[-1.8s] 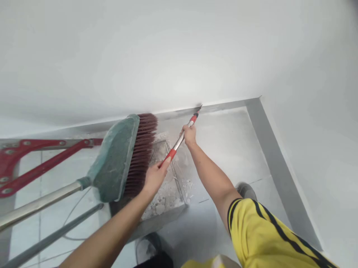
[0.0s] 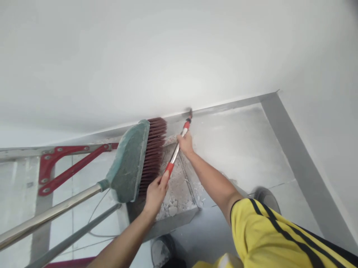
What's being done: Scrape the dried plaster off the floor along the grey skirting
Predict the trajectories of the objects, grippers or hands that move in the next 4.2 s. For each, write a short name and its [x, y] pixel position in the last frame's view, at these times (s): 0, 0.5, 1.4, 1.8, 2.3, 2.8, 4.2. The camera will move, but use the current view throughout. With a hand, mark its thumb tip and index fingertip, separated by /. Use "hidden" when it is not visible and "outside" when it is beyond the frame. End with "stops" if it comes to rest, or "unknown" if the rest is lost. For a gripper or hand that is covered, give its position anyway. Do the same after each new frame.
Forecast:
red and silver long-handled scraper: [176, 151] [183, 149] [175, 150] [187, 144] [190, 146] [191, 145] [200, 144]
left hand: [168, 175]/[169, 187] [173, 171]/[174, 182] [169, 172]/[170, 183] [176, 168]/[175, 180] [183, 167]/[182, 178] [186, 167]/[185, 178] [198, 160]/[198, 170]
right hand: [176, 138]/[180, 136] [182, 136]/[186, 134] [179, 137]/[184, 134] [186, 134]/[190, 132] [191, 134]/[195, 131] [193, 134]/[197, 130] [205, 131]/[209, 128]

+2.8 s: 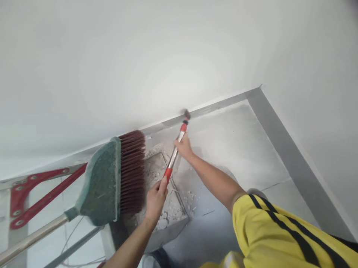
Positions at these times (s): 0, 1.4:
red and silver long-handled scraper: [175, 154] [185, 152]
left hand: [168, 179]/[169, 190] [182, 170]/[184, 180]
right hand: [176, 142]/[181, 138] [189, 137]/[193, 134]

